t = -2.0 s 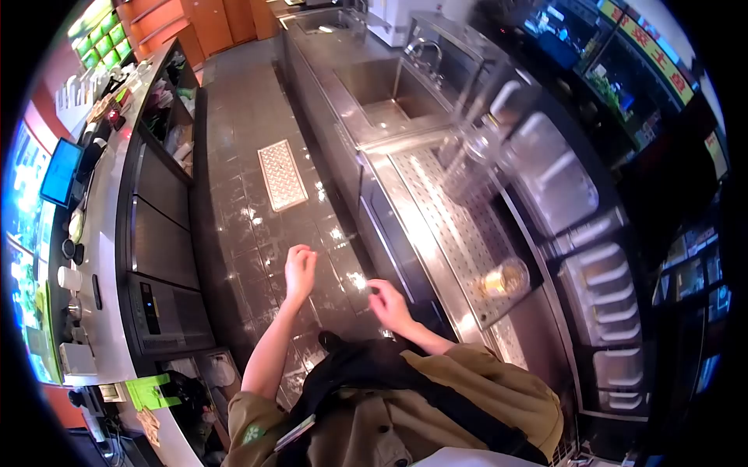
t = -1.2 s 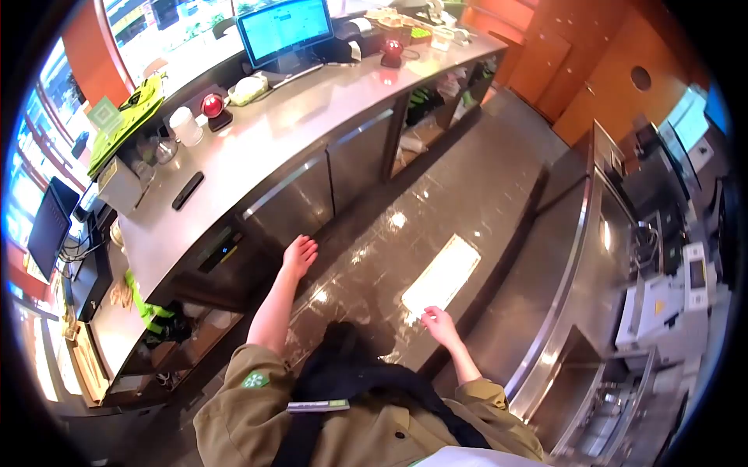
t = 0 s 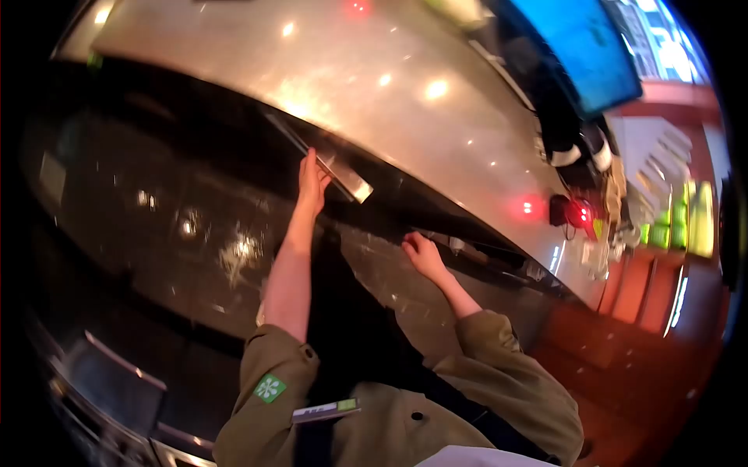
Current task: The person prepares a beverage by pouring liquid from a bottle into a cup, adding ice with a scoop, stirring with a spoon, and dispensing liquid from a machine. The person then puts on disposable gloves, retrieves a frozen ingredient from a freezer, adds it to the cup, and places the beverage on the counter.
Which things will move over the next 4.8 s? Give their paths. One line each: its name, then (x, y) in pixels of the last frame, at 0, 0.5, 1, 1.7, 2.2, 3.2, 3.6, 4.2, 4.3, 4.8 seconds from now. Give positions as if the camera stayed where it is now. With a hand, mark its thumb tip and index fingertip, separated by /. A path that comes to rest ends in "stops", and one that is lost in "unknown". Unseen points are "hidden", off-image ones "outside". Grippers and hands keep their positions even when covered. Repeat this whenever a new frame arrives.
stainless steel fridge door: (320, 161) (207, 162) (191, 167) (162, 175) (201, 328) hidden hidden hidden hidden hidden
orange juice bottle: hidden hidden hidden (286, 155) (253, 390) outside outside outside outside outside
white bottle cap: hidden hidden hidden (298, 154) (241, 392) hidden hidden hidden hidden outside
left hand: (307, 154)/(320, 155) (173, 178)/(160, 170) (174, 174)/(161, 163) (168, 174)/(153, 167) (227, 389)/(239, 368) unknown
right hand: (402, 247)/(405, 241) (333, 192)/(334, 185) (298, 107)/(300, 99) (291, 157)/(297, 145) (254, 397)/(224, 389) outside outside unknown

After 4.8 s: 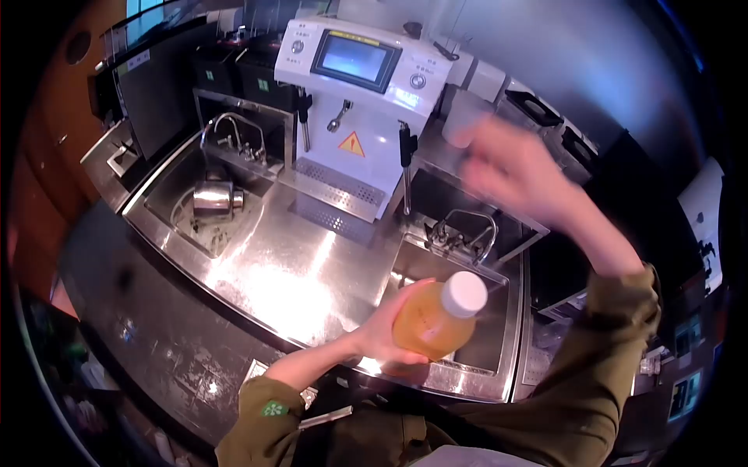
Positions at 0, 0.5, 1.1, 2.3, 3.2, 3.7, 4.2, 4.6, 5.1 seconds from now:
orange juice bottle: (435, 320) (353, 308) (406, 324) (553, 389) (592, 342) (607, 341) (610, 341) stops
white bottle cap: (464, 293) (324, 266) (401, 278) (607, 378) (582, 384) hidden hidden hidden hidden
small clear measuring cup: hidden hidden (556, 319) (601, 369) (578, 364) (600, 364) stops
left hand: (425, 359)/(428, 278) (356, 343)/(337, 293) (413, 348)/(398, 317) (550, 404)/(557, 373) (580, 356)/(604, 322) (596, 344)/(622, 327) (599, 340)/(625, 331) stops
right hand: (463, 182)/(462, 142) (453, 9)/(474, 11) (545, 318)/(555, 320) (597, 382)/(605, 372) (573, 377)/(577, 363) (594, 381)/(601, 368) stops

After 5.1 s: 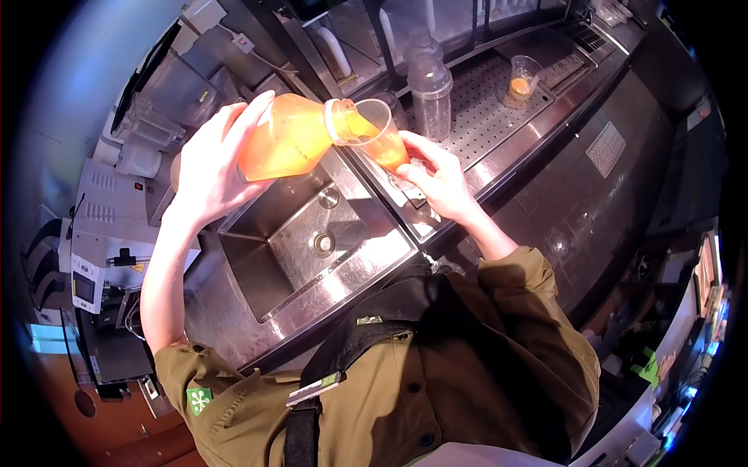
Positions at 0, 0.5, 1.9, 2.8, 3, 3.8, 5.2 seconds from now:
orange juice bottle: (280, 139) (280, 138) (351, 161) (362, 176) (347, 192) (305, 261) (443, 148)
small clear measuring cup: (380, 137) (379, 136) (550, 89) (540, 61) (540, 65) hidden hidden
left hand: (265, 169)/(272, 94) (263, 168)/(271, 95) (370, 192)/(322, 142) (388, 201)/(326, 173) (374, 214)/(311, 189) (339, 277)/(279, 261) (446, 155)/(398, 135)
right hand: (399, 171)/(396, 134) (398, 171)/(395, 135) (553, 109)/(560, 96) (556, 64)/(550, 55) (558, 72)/(552, 60) (437, 177)/(446, 154) (412, 122)/(415, 109)

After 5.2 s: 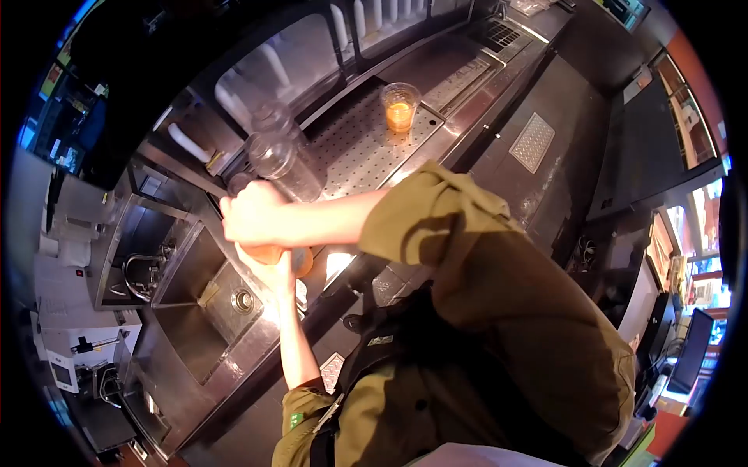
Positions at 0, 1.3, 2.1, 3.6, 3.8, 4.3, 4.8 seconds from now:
orange juice bottle: (271, 249) (403, 110) stops
clear plastic drink cup: (400, 109) (402, 107) (418, 103) stops
metal ice scoop: hidden hidden (431, 107) (417, 66) (416, 56) (451, 108) (451, 86)
left hand: (289, 243)/(238, 236) (418, 109)/(390, 124) (444, 138)/(436, 154) (421, 85)/(389, 96) (413, 92)/(388, 96) (413, 84)/(387, 97) (413, 84)/(385, 95)
right hand: (235, 233)/(239, 214) (416, 72)/(418, 67) (429, 90)/(429, 89) (410, 41)/(409, 41) (413, 31)/(411, 31) (445, 96)/(442, 96) (451, 68)/(449, 70)

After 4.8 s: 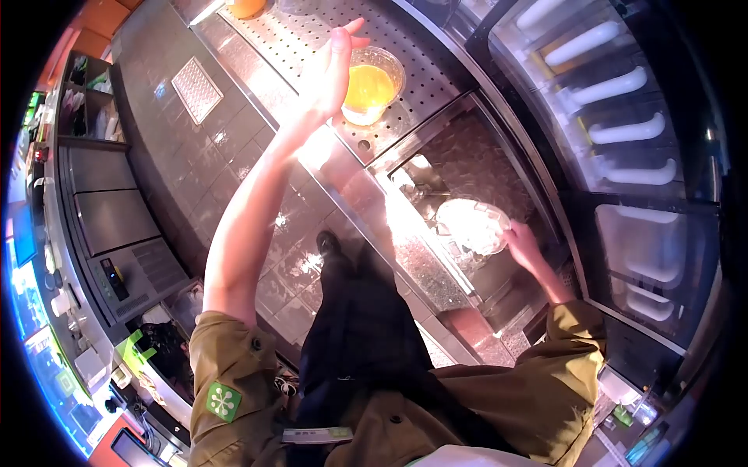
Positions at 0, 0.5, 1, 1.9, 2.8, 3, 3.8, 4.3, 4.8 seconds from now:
clear plastic drink cup: (370, 86) (370, 86) (370, 86) (363, 80) (361, 74) (362, 77) (348, 78) (280, 96) (50, 145)
metal ice scoop: (473, 226) (451, 97) (456, 94) (458, 92) (458, 86) (458, 87) (461, 175) hidden hidden
left hand: (336, 29)/(357, 21) (339, 25)/(361, 18) (331, 59)/(311, 28) (393, 106)/(301, 67) (393, 105)/(302, 59) (390, 111)/(302, 64) (372, 107)/(283, 63) (310, 115)/(200, 90) unknown
right hand: (505, 233)/(502, 231) (511, 98)/(516, 104) (512, 98)/(515, 103) (513, 91)/(518, 96) (511, 85)/(517, 90) (512, 86)/(518, 91) (497, 179)/(498, 181) (467, 161)/(471, 154) (505, 197)/(509, 196)

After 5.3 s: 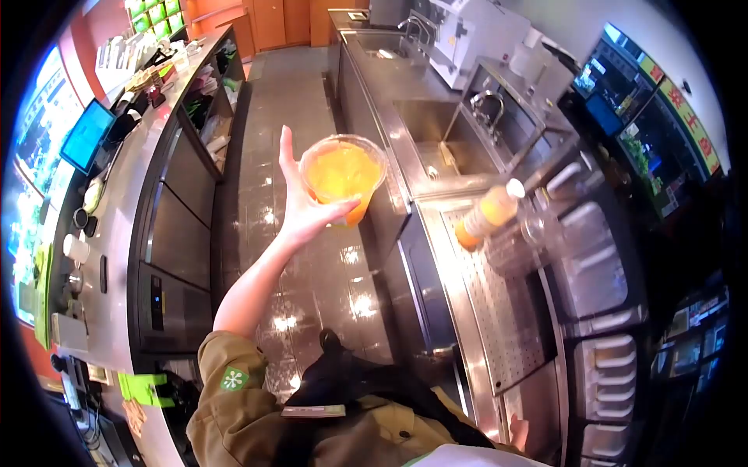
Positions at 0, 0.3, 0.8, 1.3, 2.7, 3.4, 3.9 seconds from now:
clear plastic drink cup: (342, 176) (312, 111) (342, 41) (368, 29) (405, 50) (425, 50) (434, 54)
sliding steel ice bin lid: (528, 411) (536, 364) hidden hidden hidden hidden hidden
long dark bar spoon: hidden hidden outside hidden (457, 87) (431, 23) (441, 31)
left hand: (360, 203)/(287, 132) (322, 128)/(275, 88) (348, 46)/(311, 30) (372, 26)/(345, 12) (408, 59)/(394, 38) (428, 63)/(416, 38) (435, 65)/(424, 42)
right hand: (517, 416)/(517, 424) (423, 224)/(426, 215) (489, 13)/(488, 19) (527, 16)/(521, 18) (480, 96)/(479, 105) (444, 40)/(444, 38) (460, 47)/(456, 48)

